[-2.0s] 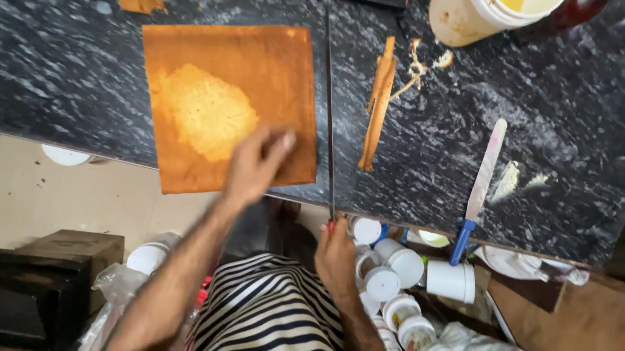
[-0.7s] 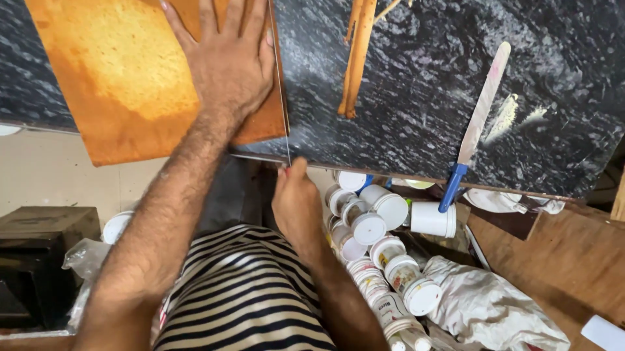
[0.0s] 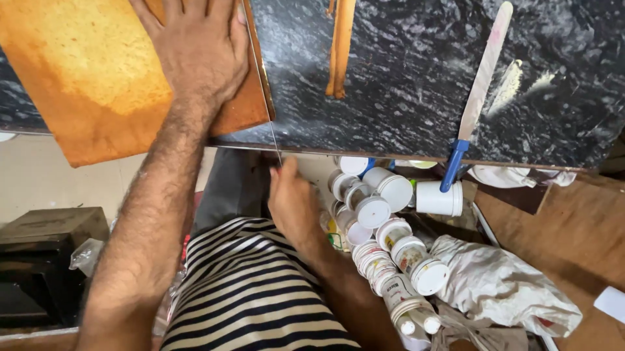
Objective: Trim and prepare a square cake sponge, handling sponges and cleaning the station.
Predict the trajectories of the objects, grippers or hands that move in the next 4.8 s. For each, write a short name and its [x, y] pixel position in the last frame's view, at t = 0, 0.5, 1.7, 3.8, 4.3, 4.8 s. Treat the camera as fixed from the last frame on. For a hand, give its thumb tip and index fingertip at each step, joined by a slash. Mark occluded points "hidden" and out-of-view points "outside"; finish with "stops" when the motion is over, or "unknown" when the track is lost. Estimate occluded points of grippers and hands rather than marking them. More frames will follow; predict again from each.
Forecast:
square sponge cake on gold board: [132, 54] hidden [115, 46] [122, 27] [127, 37] hidden
long red-handled knife: [264, 83] [263, 70] [296, 76] [258, 68] [260, 77] [263, 91]
thin cake crust strip: [260, 59] [260, 59] [301, 31] [326, 50] stops
right hand: [271, 169]/[284, 169] [267, 150]/[280, 149] [293, 174]/[303, 173] [271, 167]/[281, 161] [272, 169]/[283, 164] [273, 179]/[284, 174]

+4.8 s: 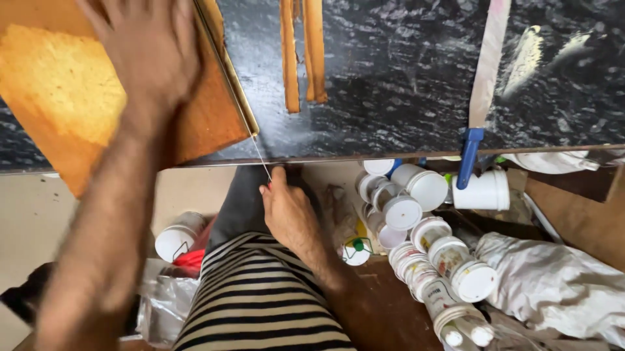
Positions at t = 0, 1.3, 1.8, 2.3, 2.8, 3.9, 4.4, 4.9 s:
square sponge cake on gold board: hidden [117, 65] [113, 74] [99, 86] [83, 68] [56, 72] [71, 66] [59, 83]
long red-handled knife: [234, 98] [275, 109] [275, 55] [288, 59] [288, 59] [288, 59] [288, 59] [293, 57]
thin cake crust strip: [228, 59] [277, 12] hidden hidden hidden hidden hidden hidden
right hand: [262, 184]/[274, 178] [278, 181]/[290, 172] [278, 153]/[305, 132] [223, 113]/[238, 90] [191, 116]/[217, 79] [156, 55]/[183, 38] [171, 125]/[207, 79] [295, 176]/[308, 153]

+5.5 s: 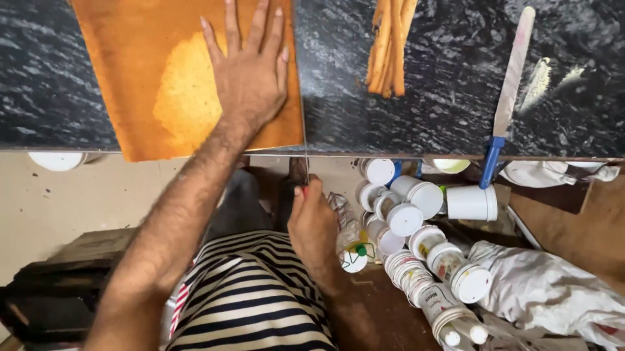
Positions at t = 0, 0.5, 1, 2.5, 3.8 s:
square sponge cake on gold board: [193, 63] [189, 74] [186, 68] [194, 74] [203, 86]
long red-handled knife: [302, 102] [298, 104] [299, 102] [292, 98] [283, 109]
left hand: [286, 49]/[277, 7] [281, 52]/[276, 17] [281, 54]/[276, 21] [283, 71]/[283, 32] [290, 75]/[283, 39]

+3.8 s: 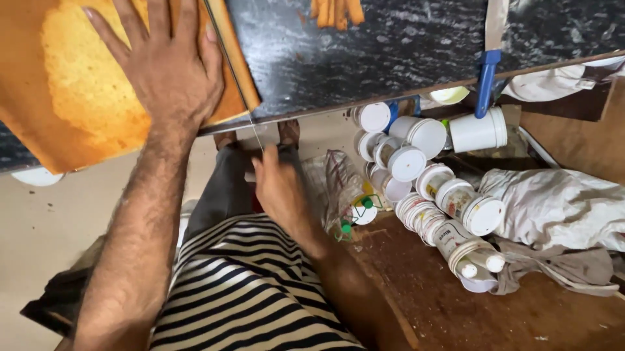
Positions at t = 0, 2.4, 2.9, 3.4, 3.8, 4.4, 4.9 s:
square sponge cake on gold board: [107, 57] hidden [118, 22] [112, 2] [40, 24] [55, 7] outside
long red-handled knife: [236, 83] [244, 45] [334, 2] outside stops
wide cake crust strip: [234, 49] [234, 49] outside outside outside hidden hidden
right hand: [254, 159]/[266, 149] [260, 149]/[271, 145] [305, 115]/[321, 107] [262, 87]/[275, 47] [135, 43]/outside outside outside

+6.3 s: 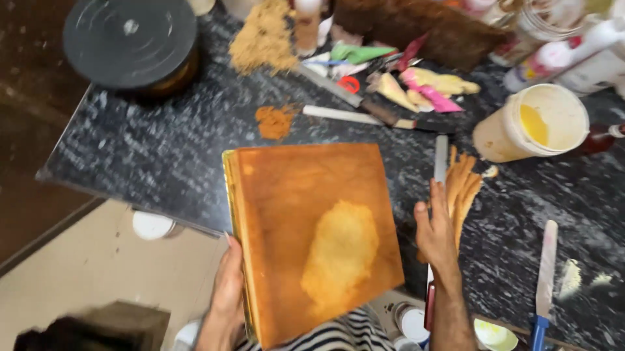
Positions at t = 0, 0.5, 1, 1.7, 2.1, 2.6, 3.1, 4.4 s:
square sponge cake on gold board: [314, 239] [261, 225] [314, 214] [323, 217] [333, 217] [323, 217] [316, 216] [336, 217]
left hand: [232, 242]/[263, 233] [214, 279]/[241, 257] [247, 291]/[247, 285] [295, 229]/[260, 189] [288, 172]/[261, 149] [276, 168]/[259, 142] [293, 179]/[273, 149] [257, 220]/[294, 224]
right hand: [414, 203]/[428, 185] [420, 245]/[423, 230] [397, 247]/[401, 217] [409, 232]/[418, 208] [385, 194]/[398, 173] [375, 198]/[391, 177] [357, 206]/[380, 187] [431, 233]/[416, 215]

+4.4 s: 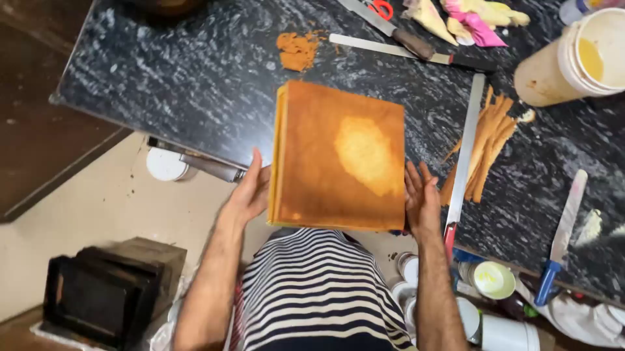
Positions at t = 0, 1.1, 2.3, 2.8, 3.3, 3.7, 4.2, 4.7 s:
square sponge cake on gold board: [340, 156] [216, 121] outside outside outside stops
tan fibrous wad: outside outside outside [199, 115] [238, 145] [260, 160] [340, 204] [293, 174]
left hand: [256, 153]/[295, 163] [160, 171]/[182, 154] outside outside [52, 74]/[76, 70] [279, 157]/[276, 129] [319, 211]/[310, 168] [277, 146]/[306, 147]
right hand: [436, 178]/[421, 162] [396, 205]/[389, 187] outside [222, 125]/[217, 111] [255, 139]/[244, 134] [266, 148]/[279, 93] [317, 180]/[307, 164] [311, 169]/[314, 153]

